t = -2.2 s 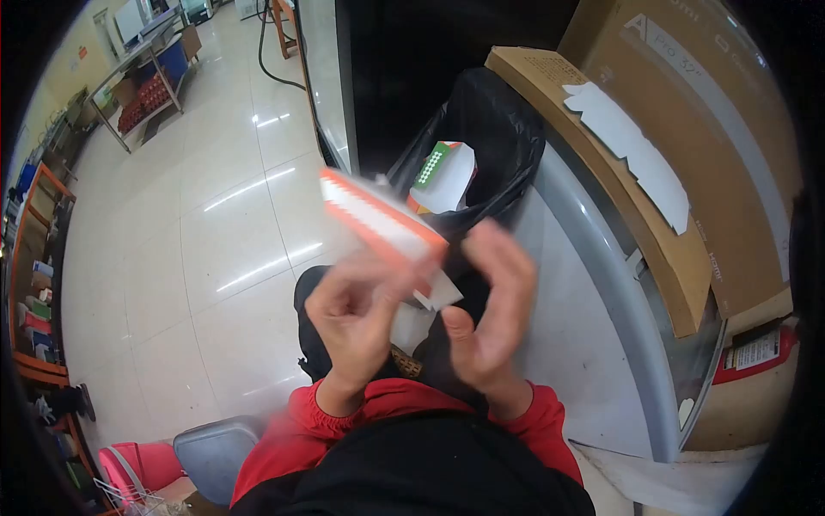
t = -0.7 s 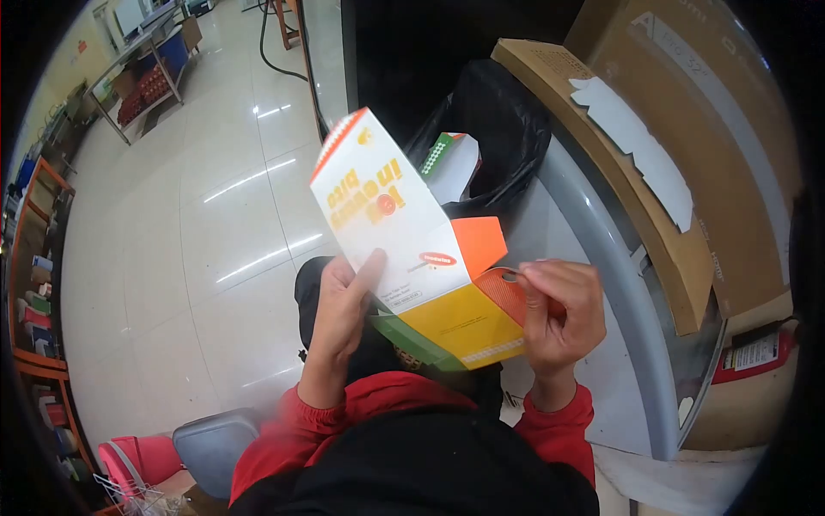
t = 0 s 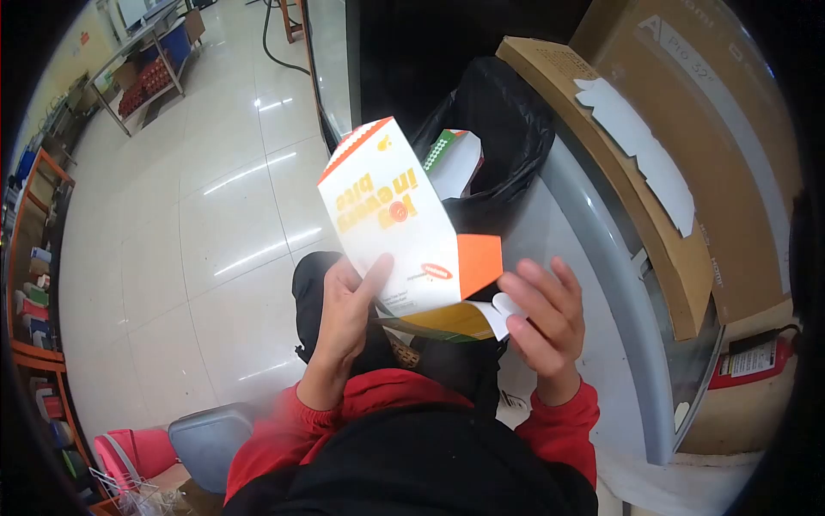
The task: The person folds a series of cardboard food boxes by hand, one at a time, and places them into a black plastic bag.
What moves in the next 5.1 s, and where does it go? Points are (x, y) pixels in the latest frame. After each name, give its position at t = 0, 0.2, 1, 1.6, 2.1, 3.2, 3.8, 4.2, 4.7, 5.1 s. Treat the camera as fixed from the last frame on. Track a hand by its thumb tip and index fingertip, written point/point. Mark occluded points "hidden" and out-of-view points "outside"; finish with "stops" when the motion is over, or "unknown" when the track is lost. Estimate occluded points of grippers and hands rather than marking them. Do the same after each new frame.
printed cardboard food box: (406, 239) (397, 239) (438, 243) (347, 278) (328, 261) (490, 257) (488, 249) (471, 243) (475, 270) (448, 260)
left hand: (384, 258)/(390, 245) (385, 274)/(392, 254) (409, 278)/(409, 250) (399, 291)/(399, 275) (402, 285)/(380, 251) (431, 279)/(418, 261) (430, 260)/(422, 258) (449, 292)/(445, 285) (463, 335)/(463, 313) (392, 282)/(385, 246)
right hand: (502, 307)/(508, 312) (512, 282)/(521, 282) (523, 240)/(559, 208) (438, 291)/(442, 277) (433, 296)/(426, 268) (481, 277)/(498, 259) (462, 308)/(469, 305) (474, 308)/(484, 294) (486, 307)/(486, 255) (488, 291)/(518, 267)

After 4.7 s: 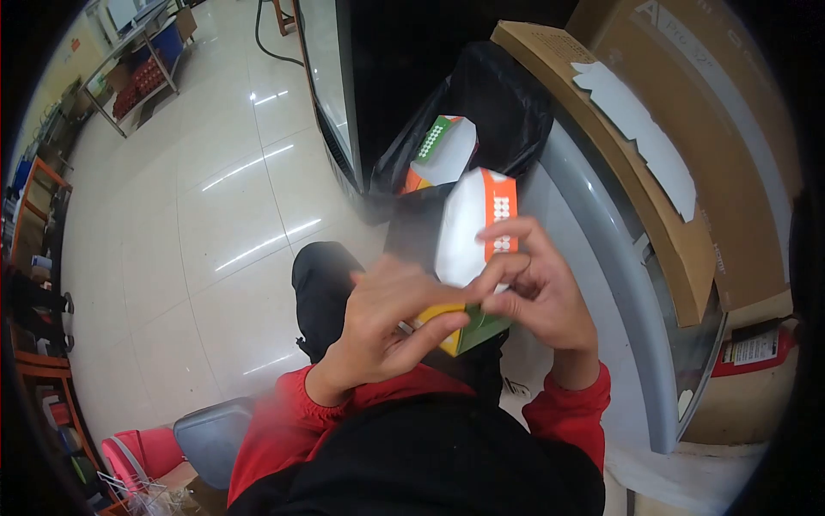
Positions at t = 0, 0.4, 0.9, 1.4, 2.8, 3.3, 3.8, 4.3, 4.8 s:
printed cardboard food box: (472, 255) (443, 246) (418, 303) (432, 278) (460, 139) stops
printed cardboard food box: (638, 132) (638, 132) (638, 132) (638, 132) (638, 132) (646, 128) (709, 137) (430, 278) (422, 288)
left hand: (460, 323)/(460, 300) (386, 270)/(379, 233) (390, 259)/(379, 257) (437, 276)/(427, 257) (430, 209)/(449, 212) (419, 208)/(428, 195) (539, 184)/(460, 57) (377, 209)/(374, 212) (446, 262)/(432, 267)
right hand: (484, 294)/(483, 240) (486, 277)/(516, 252) (456, 309)/(460, 293) (451, 277)/(458, 259) (561, 138)/(569, 114) (605, 110)/(608, 104) (650, 131)/(657, 108) (456, 246)/(479, 234) (461, 295)/(478, 291)

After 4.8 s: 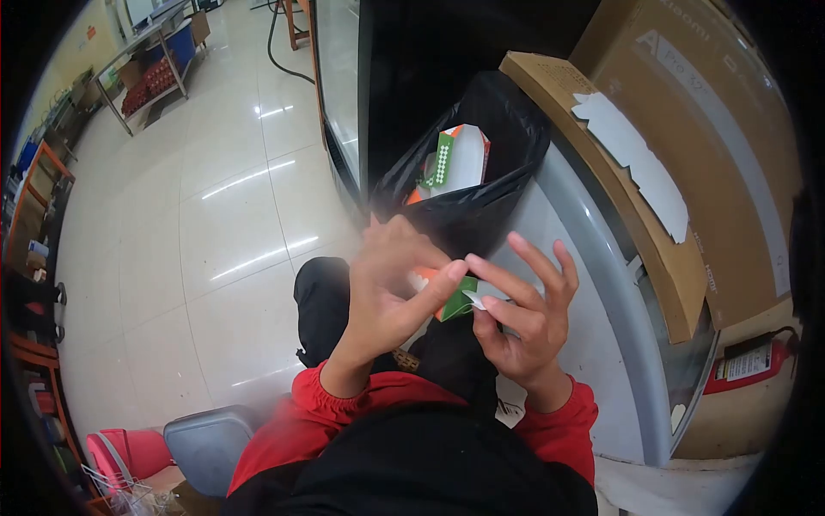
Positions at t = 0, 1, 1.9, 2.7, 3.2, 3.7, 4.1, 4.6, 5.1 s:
printed cardboard food box: (445, 292) (458, 328) (457, 273) (456, 262) (451, 252) (478, 228) (544, 249) (435, 205) (491, 237)
left hand: (462, 272)/(449, 276) (464, 323)/(467, 314) (446, 306)/(443, 261) (459, 294)/(460, 282) (460, 284)/(454, 272) (457, 272)/(459, 259) (488, 294)/(467, 236) (385, 227)/(389, 219) (420, 244)/(421, 225)
right hand: (474, 302)/(492, 296) (468, 326)/(471, 318) (462, 321)/(486, 274) (492, 288)/(503, 276) (483, 281)/(491, 266) (497, 273)/(520, 222) (577, 251)/(563, 246) (439, 316)/(451, 262) (548, 267)/(562, 260)

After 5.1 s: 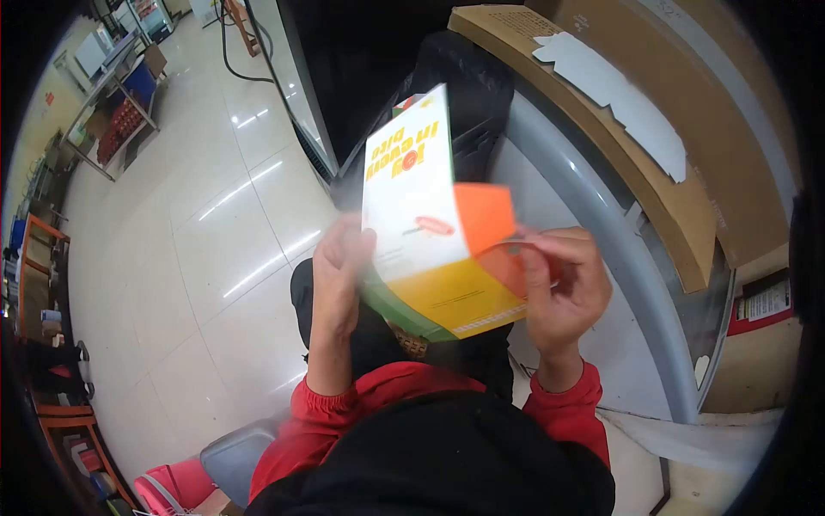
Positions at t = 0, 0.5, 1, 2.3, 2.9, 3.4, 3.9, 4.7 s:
printed cardboard food box: (432, 226) (414, 217) (444, 245) (307, 244) (438, 276) (458, 256) (451, 233) (443, 254)
left hand: (374, 240)/(376, 218) (383, 273)/(386, 253) (394, 304)/(400, 286) (389, 281)/(378, 265) (380, 267)/(444, 291) (405, 284)/(389, 279) (404, 278)/(385, 277) (414, 293)/(416, 286)
right hand: (516, 245)/(529, 236) (524, 277)/(537, 269) (534, 294)/(515, 249) (406, 298)/(404, 268) (426, 352)/(418, 321) (449, 275)/(464, 258) (447, 263)/(462, 252) (446, 302)/(446, 293)

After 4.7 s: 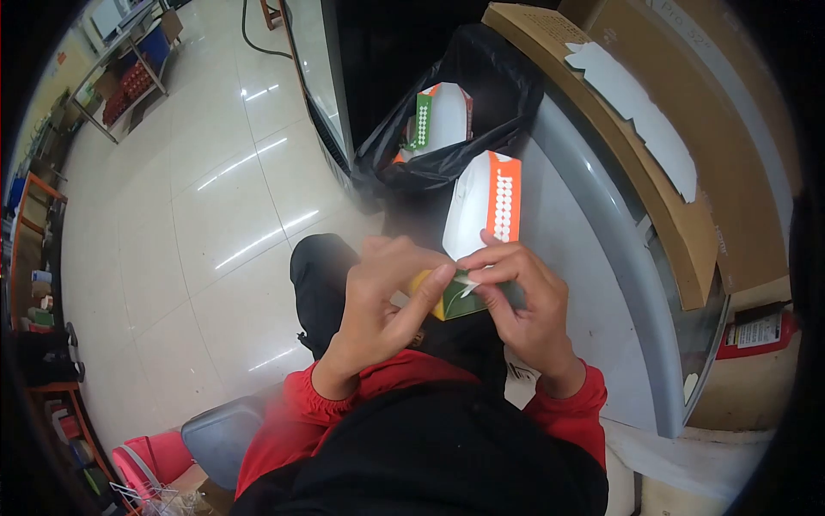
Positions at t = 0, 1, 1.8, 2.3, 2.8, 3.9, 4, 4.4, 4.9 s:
printed cardboard food box: (474, 239) (470, 299) (367, 307) (409, 282) (387, 215) (433, 118) stops
printed cardboard food box: (637, 112) (637, 112) (637, 112) (637, 112) (637, 112) (637, 112) (637, 112) (638, 115) (466, 204)
left hand: (445, 275)/(446, 268) (447, 305)/(438, 264) (330, 266)/(308, 249) (409, 255)/(405, 244) (390, 225)/(383, 211) (416, 172)/(427, 167) (387, 179)/(398, 170) (403, 217)/(414, 198) (473, 206)/(437, 123)
right hand: (473, 287)/(478, 278) (498, 210)/(504, 184) (386, 288)/(381, 274) (438, 245)/(438, 235) (404, 271)/(404, 228) (595, 93)/(611, 81) (606, 99)/(616, 87) (615, 89)/(615, 87) (579, 222)/(601, 203)

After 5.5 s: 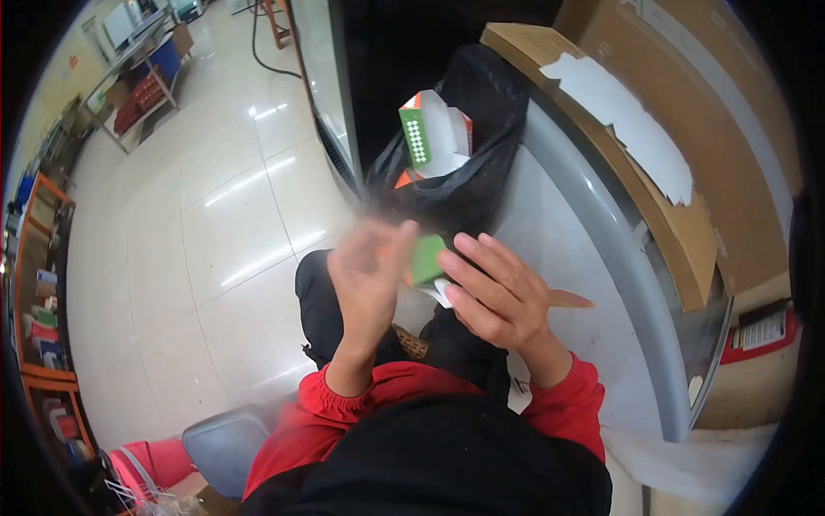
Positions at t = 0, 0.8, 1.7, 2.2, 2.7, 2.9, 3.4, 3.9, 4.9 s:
printed cardboard food box: (438, 268) (408, 299) (438, 241) (433, 255) (406, 246) (406, 250) (421, 233) (471, 256) (340, 218)
left hand: (409, 230)/(407, 242) (391, 321)/(387, 309) (470, 278)/(448, 262) (480, 280)/(484, 273) (484, 286)/(475, 282) (490, 292)/(481, 287) (475, 265)/(472, 252) (489, 294)/(492, 266) (333, 292)/(313, 229)
right hand: (448, 291)/(451, 287) (425, 334)/(412, 309) (492, 305)/(508, 281) (510, 278)/(522, 273) (509, 289)/(525, 281) (513, 287)/(530, 277) (472, 306)/(489, 254) (504, 270)/(503, 241) (417, 267)/(409, 253)

